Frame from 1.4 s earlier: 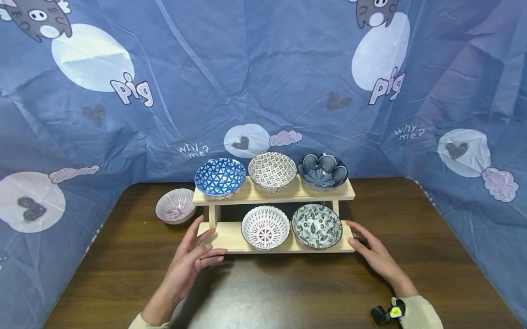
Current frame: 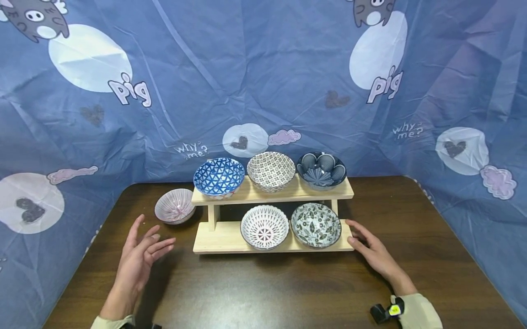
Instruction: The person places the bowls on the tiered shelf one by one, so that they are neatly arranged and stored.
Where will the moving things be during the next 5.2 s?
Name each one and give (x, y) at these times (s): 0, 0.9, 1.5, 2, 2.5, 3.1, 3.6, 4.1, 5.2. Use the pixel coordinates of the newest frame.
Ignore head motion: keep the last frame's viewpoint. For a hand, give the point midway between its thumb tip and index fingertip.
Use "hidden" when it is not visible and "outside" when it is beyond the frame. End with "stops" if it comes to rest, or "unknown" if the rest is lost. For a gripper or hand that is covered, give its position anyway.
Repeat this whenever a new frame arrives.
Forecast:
pink striped bowl: (175, 207) (175, 207) (175, 205) (175, 206) (171, 207) (165, 212) (164, 215) (166, 221) (188, 232)
left hand: (153, 220) (162, 210) (165, 207) (165, 207) (161, 209) (154, 213) (153, 216) (154, 221) (172, 231)

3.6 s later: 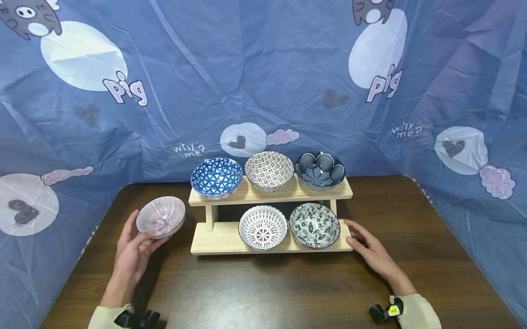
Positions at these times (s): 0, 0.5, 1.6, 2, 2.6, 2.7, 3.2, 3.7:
pink striped bowl: (161, 217) (163, 223) (185, 234) (199, 236) (210, 234) stops
left hand: (150, 217) (151, 222) (169, 232) (183, 233) (194, 231) stops

